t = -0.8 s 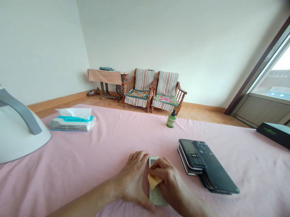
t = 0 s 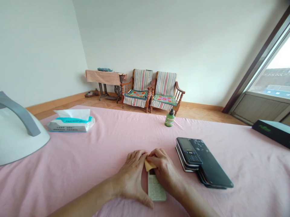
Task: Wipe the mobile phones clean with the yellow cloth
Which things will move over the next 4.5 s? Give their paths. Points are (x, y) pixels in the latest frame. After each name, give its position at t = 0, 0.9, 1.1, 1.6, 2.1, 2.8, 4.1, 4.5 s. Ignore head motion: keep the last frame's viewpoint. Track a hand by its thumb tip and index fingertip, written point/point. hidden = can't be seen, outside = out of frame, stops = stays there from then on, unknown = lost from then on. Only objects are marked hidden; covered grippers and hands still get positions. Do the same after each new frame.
yellow cloth: (150, 165) (153, 162) (152, 168) (157, 167) (158, 166) (153, 179) (153, 167) (160, 166)
white keypad phone: (155, 180) (156, 178) (156, 179) (159, 173) (160, 170) (157, 182) (159, 181) (160, 180)
left hand: (154, 207)/(152, 157) (158, 212)/(159, 193) (159, 207)/(159, 192) (159, 205)/(160, 186) (158, 196)/(160, 185) (157, 214)/(157, 196) (160, 212)/(162, 190) (158, 215)/(156, 162)
right hand: (151, 165)/(145, 169) (158, 164)/(149, 168) (156, 165)/(148, 169) (160, 171)/(151, 170) (162, 168)/(153, 170) (161, 179)/(150, 179) (164, 171)/(153, 172) (168, 169)/(157, 170)

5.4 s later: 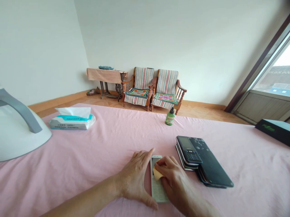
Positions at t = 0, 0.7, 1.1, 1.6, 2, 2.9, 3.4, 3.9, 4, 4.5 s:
yellow cloth: (157, 174) (159, 178) (160, 179) (154, 186) (154, 191) (164, 191) (160, 183) (161, 186) (160, 185) (167, 188)
right hand: (168, 177)/(155, 176) (165, 176)/(156, 182) (167, 180)/(156, 184) (166, 183)/(155, 191) (161, 186)/(153, 196) (170, 185)/(155, 192) (170, 183)/(155, 189) (171, 187)/(155, 190) (172, 188)/(155, 191) (177, 189)/(161, 190)

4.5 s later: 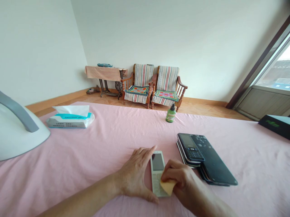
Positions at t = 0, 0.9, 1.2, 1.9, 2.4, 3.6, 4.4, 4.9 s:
yellow cloth: (168, 186) (156, 181) (156, 181) (163, 186) (156, 184) (165, 171) (161, 178) (162, 180)
white keypad phone: (159, 173) (158, 171) (158, 171) (158, 173) (158, 172) (156, 166) stops
left hand: (158, 206)/(157, 148) (158, 203)/(157, 146) (157, 202)/(157, 146) (158, 203)/(157, 146) (157, 202)/(157, 146) (155, 193)/(152, 142) stops
right hand: (178, 188)/(161, 189) (168, 184)/(157, 188) (165, 184)/(156, 188) (169, 188)/(158, 193) (168, 187)/(157, 194) (168, 173)/(162, 181) (166, 176)/(162, 183) (167, 176)/(161, 185)

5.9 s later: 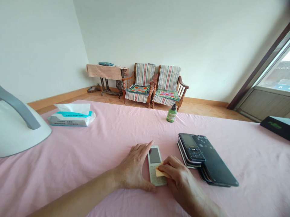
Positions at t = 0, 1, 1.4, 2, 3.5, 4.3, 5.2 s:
yellow cloth: (161, 172) (164, 173) (166, 173) (159, 178) (161, 177) (160, 180) (155, 180)
right hand: (169, 175)/(159, 180) (169, 175)/(160, 177) (171, 176)/(162, 178) (163, 179)/(158, 185) (164, 179)/(158, 184) (162, 180)/(156, 185) (158, 180)/(152, 187)

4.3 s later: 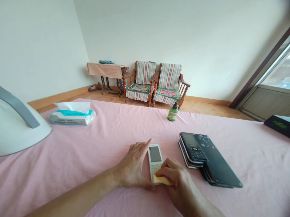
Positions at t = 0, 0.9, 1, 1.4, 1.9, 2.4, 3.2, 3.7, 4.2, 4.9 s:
yellow cloth: (161, 180) (156, 180) (164, 181) (172, 169) (167, 172) (153, 183) (170, 172) (158, 176) (156, 176) (156, 175)
white keypad phone: (156, 163) (156, 163) (159, 162) (161, 163) (158, 166) (157, 164) (154, 158) stops
left hand: (156, 191)/(153, 139) (156, 186)/(153, 139) (156, 181)/(153, 138) (157, 193)/(154, 140) (157, 197)/(154, 140) (155, 190)/(155, 140) (153, 181)/(149, 135) (152, 179)/(151, 134) stops
right hand: (163, 180)/(156, 185) (159, 180)/(153, 187) (164, 180)/(156, 186) (170, 171)/(163, 174) (168, 173)/(159, 174) (158, 185)/(152, 189) (173, 172)/(164, 171) (167, 178)/(155, 179) (165, 177)/(154, 180) (166, 177)/(153, 179)

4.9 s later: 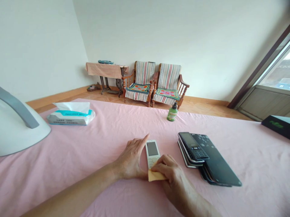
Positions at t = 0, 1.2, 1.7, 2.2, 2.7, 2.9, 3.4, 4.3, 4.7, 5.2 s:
yellow cloth: (156, 175) (164, 173) (157, 184) (161, 186) (162, 179) (152, 193) (164, 175) (164, 178) (163, 172) (163, 178)
left hand: (152, 178)/(151, 135) (154, 171)/(159, 146) (153, 172)/(160, 150) (153, 164)/(160, 150) stops
right hand: (166, 177)/(153, 179) (174, 175)/(159, 177) (164, 177)/(153, 183) (168, 180)/(154, 185) (170, 179)/(155, 181) (160, 185)/(150, 193) (175, 180)/(159, 176) (173, 178)/(159, 181) (172, 175)/(159, 178) (173, 179)/(160, 181)

